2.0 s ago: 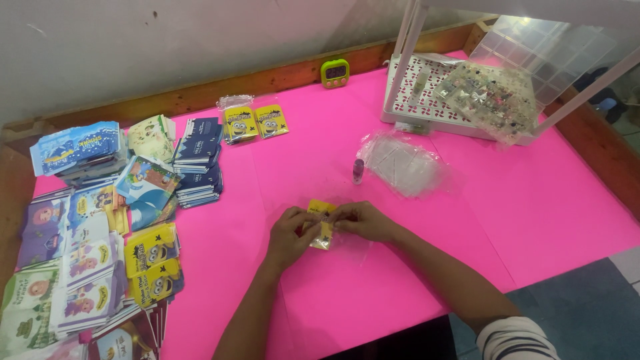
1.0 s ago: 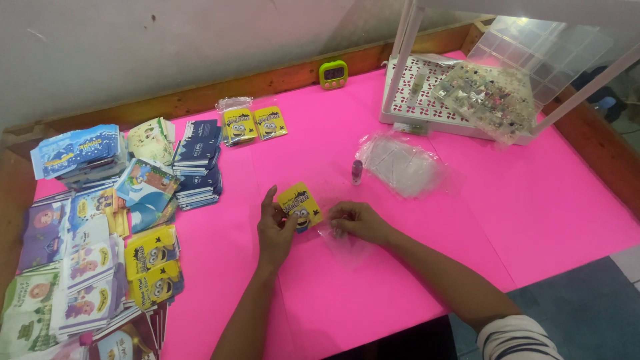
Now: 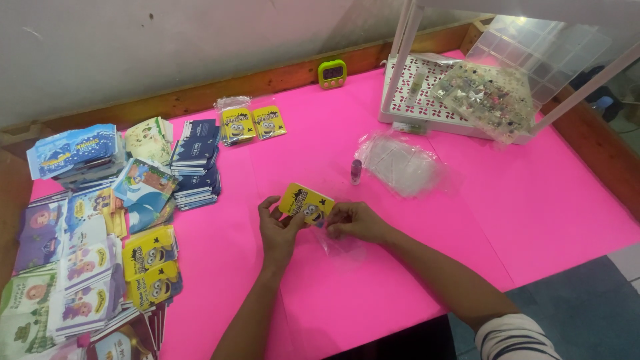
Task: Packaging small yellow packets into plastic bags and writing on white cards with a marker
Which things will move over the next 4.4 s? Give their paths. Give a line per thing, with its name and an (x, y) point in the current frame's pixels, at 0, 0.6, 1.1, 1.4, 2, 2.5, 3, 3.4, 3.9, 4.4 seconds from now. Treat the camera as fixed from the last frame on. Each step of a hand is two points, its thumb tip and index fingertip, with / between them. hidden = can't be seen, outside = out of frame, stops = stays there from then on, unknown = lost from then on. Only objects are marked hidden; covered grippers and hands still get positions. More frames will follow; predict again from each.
yellow Minion packet: (307, 205) (309, 209) (313, 217) (320, 220) (325, 219) (331, 224) (331, 221) (334, 223) (331, 223) (336, 228)
clear plastic bag: (343, 241) (348, 237) (348, 239) (348, 240) (347, 239) (346, 235) (339, 229) stops
left hand: (303, 215)/(279, 199) (298, 217)/(288, 196) (306, 219)/(303, 204) (306, 216)/(303, 202) (304, 212)/(309, 207) (310, 214)/(314, 210) (316, 221)/(311, 209) (312, 215)/(314, 214) (311, 217)/(309, 212) (316, 221)/(315, 219)
right hand: (328, 232)/(326, 221) (331, 220)/(326, 215) (329, 223)/(325, 219) (330, 221)/(324, 210) (334, 231)/(324, 195) (334, 231)/(322, 195) (334, 231)/(323, 199) (333, 235)/(324, 214) stops

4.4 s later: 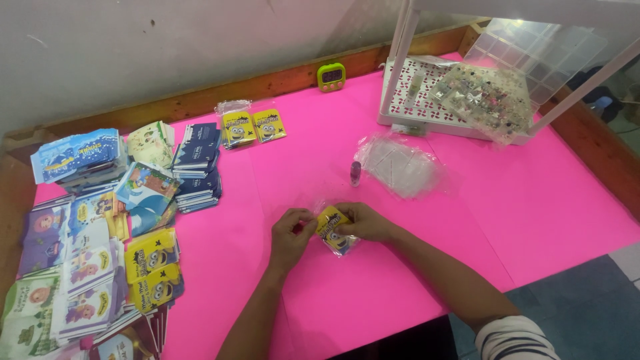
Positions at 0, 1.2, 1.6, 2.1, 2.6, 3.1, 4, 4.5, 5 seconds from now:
yellow Minion packet: (336, 229) (334, 222) (321, 215) (303, 194) (270, 120) (273, 116) (272, 123) stops
clear plastic bag: (336, 229) (332, 220) (321, 213) (302, 190) (270, 117) (272, 112) (270, 119) stops
left hand: (316, 222)/(315, 220) (319, 225)/(307, 200) (312, 223)/(295, 203) (299, 212)/(273, 188) (282, 139)/(282, 142) (283, 130)/(282, 137) (221, 191)/(222, 185) (173, 235)/(176, 230) (169, 245)/(164, 236)
right hand: (335, 233)/(324, 220) (331, 226)/(328, 215) (334, 222)/(330, 216) (332, 216)/(333, 184) (329, 222)/(324, 197) (330, 220)/(324, 199) (329, 222)/(323, 210) stops

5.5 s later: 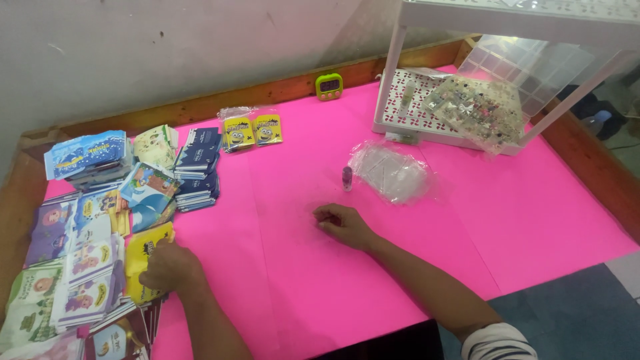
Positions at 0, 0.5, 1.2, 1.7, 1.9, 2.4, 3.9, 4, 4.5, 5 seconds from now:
yellow Minion card with white back: hidden (156, 256) (302, 207) (323, 216) (321, 218) (324, 214) (316, 227) (316, 228) (314, 221) (322, 215)
bunch of yellow Minion cards: hidden (148, 269) (277, 223) (300, 210) (307, 231) (311, 242) (237, 242) (198, 250) (126, 264) (120, 265)
left hand: (169, 249)/(170, 249) (180, 238)/(174, 245) (267, 208)/(264, 196) (281, 211)/(286, 206) (312, 219)/(315, 213) (313, 224)/(287, 196) (225, 223)/(224, 214) (184, 225)/(179, 219) (119, 246)/(81, 220) (285, 202)/(287, 192)
right hand: (320, 223)/(314, 214) (319, 224)/(314, 214) (326, 215)/(321, 195) (319, 219)/(313, 223) (323, 226)/(324, 233) (318, 222)/(320, 218) (324, 218)/(325, 214) (325, 218)/(326, 212) (327, 216)/(327, 201) (329, 216)/(336, 215)

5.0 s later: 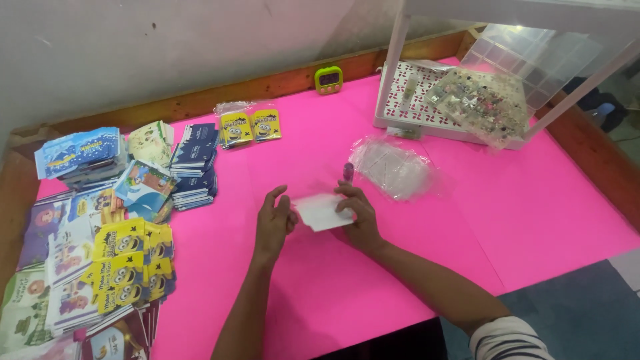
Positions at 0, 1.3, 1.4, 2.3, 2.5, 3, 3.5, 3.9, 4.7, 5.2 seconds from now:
purple glue stick: (348, 173) (321, 206) (319, 209) (300, 217) (297, 219) (307, 220) (338, 184) (332, 188) stops
yellow Minion card with white back: (323, 212) (301, 200) (301, 199) (301, 198) (301, 198) (300, 200) (301, 201) (301, 201) (320, 230) (321, 230)
left hand: (285, 199)/(287, 188) (284, 206)/(288, 198) (284, 206)/(288, 198) (284, 209)/(288, 200) (285, 208)/(289, 200) (283, 209)/(289, 201) (277, 206)/(281, 197) (272, 211)/(270, 195) (292, 209)/(298, 188) (308, 219)/(298, 212)
right hand: (330, 213)/(337, 212) (325, 214)/(327, 197) (324, 216)/(329, 196) (305, 221)/(299, 206) (301, 225)/(292, 213) (307, 224)/(299, 212) (340, 189)/(351, 166) (332, 193)/(340, 174) (335, 194)/(342, 174) (333, 196)/(337, 176)

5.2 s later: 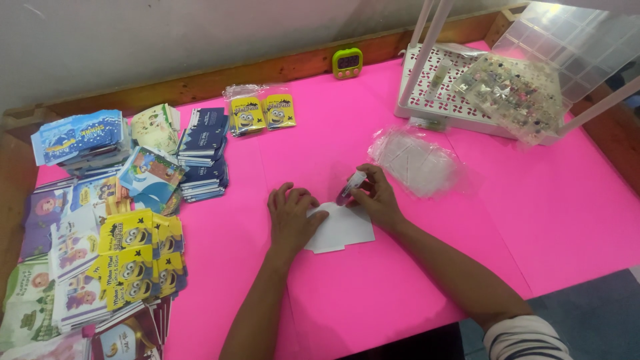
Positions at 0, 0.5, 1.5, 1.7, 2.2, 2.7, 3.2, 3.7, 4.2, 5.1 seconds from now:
purple glue stick: (351, 187) (351, 186) (365, 174) (364, 176) (335, 206) (325, 216) (332, 215) (345, 208) (368, 208) (381, 169)
yellow Minion card with white back: (338, 226) (336, 223) (326, 189) (327, 191) (333, 198) (336, 195) (335, 197) (332, 198) (337, 197) (337, 191)
left hand: (324, 213)/(315, 206) (313, 206)/(310, 202) (344, 214)/(338, 201) (333, 216)/(334, 213) (300, 213)/(305, 180) (309, 212)/(308, 179) (301, 213)/(306, 180) (302, 214)/(306, 180) (323, 209)/(323, 197) (324, 211)/(327, 210)
right hand: (353, 191)/(358, 170) (354, 192)/(358, 170) (363, 177)/(377, 158) (360, 179)/(373, 159) (335, 211)/(340, 189) (328, 222)/(323, 207) (336, 219)/(327, 202) (347, 211)/(341, 194) (378, 214)/(360, 201) (372, 179)/(376, 162)

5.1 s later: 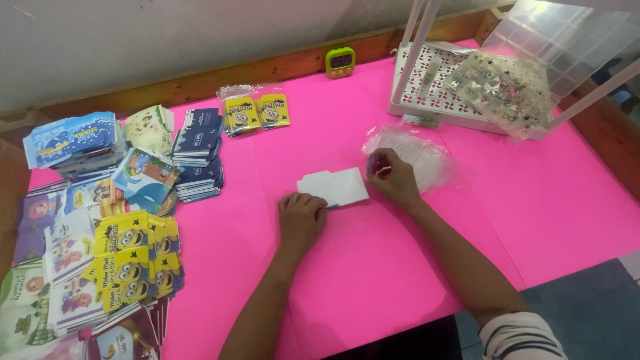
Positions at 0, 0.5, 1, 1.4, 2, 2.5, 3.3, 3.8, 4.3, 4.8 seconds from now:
yellow Minion card with white back: (333, 188) (330, 188) (329, 188) (330, 188) (332, 192) (331, 197) (330, 199) (329, 201) (330, 203) (332, 208)
left hand: (320, 209)/(323, 207) (319, 208)/(305, 185) (321, 207)/(299, 180) (310, 209)/(300, 181) (314, 208)/(303, 204) (308, 205)/(296, 200) (304, 208)/(308, 203) (303, 206)/(297, 183) (308, 206)/(309, 199) (304, 207)/(314, 200)
right hand: (367, 176)/(370, 159) (361, 198)/(367, 190) (330, 226)/(332, 212) (332, 221)/(333, 211) (326, 238)/(327, 212) (321, 253)/(314, 219) (321, 250)/(312, 216) (317, 245)/(313, 214) (315, 228)/(318, 209) (339, 217)/(342, 196)

